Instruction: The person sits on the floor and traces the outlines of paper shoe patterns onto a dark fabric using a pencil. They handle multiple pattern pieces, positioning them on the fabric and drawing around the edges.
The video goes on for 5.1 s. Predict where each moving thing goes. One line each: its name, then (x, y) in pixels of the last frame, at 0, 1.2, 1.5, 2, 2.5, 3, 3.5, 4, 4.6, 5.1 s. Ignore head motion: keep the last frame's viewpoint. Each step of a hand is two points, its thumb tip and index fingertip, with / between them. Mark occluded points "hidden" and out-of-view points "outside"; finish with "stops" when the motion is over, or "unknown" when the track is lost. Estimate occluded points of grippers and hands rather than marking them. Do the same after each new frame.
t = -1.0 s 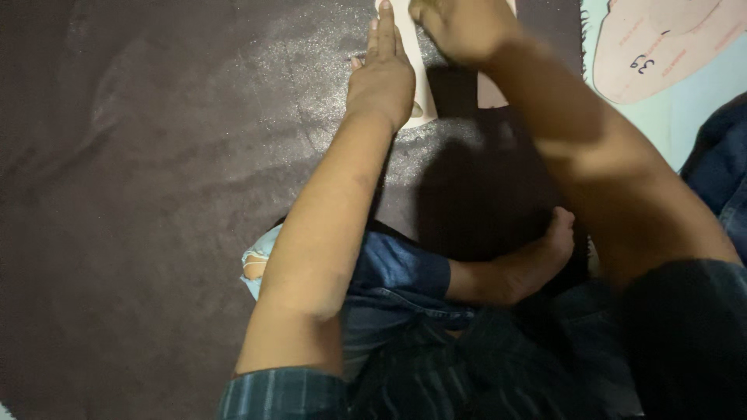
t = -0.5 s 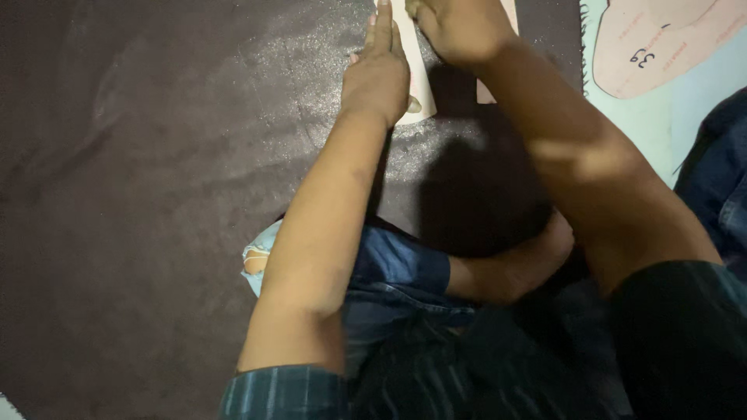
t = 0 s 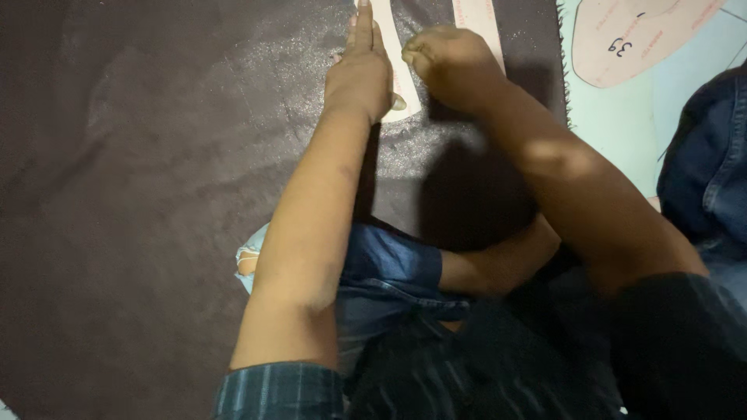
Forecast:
U-shaped paper shoe pattern: (392, 49) (392, 49) (392, 49) (392, 49) (392, 49) (392, 49) (392, 49) (392, 49) (392, 49) (379, 34)
pencil: hidden (440, 116) (427, 131) (422, 130) hidden hidden hidden hidden hidden hidden
left hand: (388, 104)/(372, 14) (392, 111)/(371, 21) (390, 108)/(373, 18) (391, 108)/(374, 24) (388, 102)/(375, 23) (391, 107)/(373, 19) (388, 110)/(375, 22) (387, 112)/(375, 26) (392, 110)/(375, 23) (399, 69)/(378, 58)
right hand: (406, 56)/(407, 55) (429, 116)/(427, 110) (410, 125)/(408, 119) (412, 124)/(406, 126) (406, 123)/(402, 123) (418, 121)/(412, 117) (426, 110)/(429, 106) (419, 117)/(421, 111) (463, 81)/(467, 85) (489, 88)/(477, 71)

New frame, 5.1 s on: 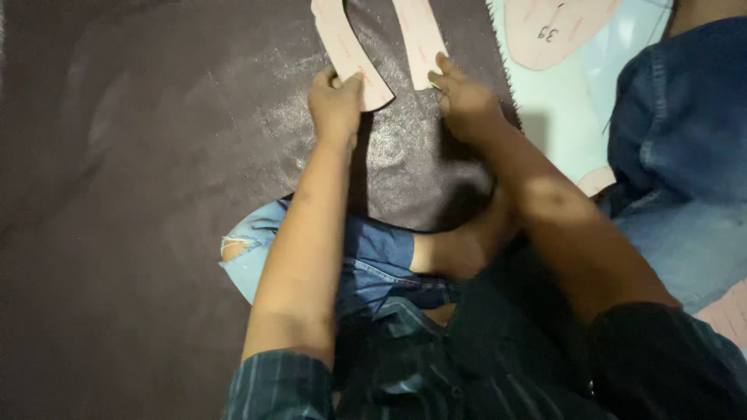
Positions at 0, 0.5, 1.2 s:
U-shaped paper shoe pattern: (344, 47) (446, 146) (439, 113)
left hand: (359, 70)/(342, 64) (341, 145)/(350, 130) (394, 157)/(383, 119)
right hand: (444, 82)/(431, 68) (544, 84)/(498, 119) (492, 96)/(497, 98)

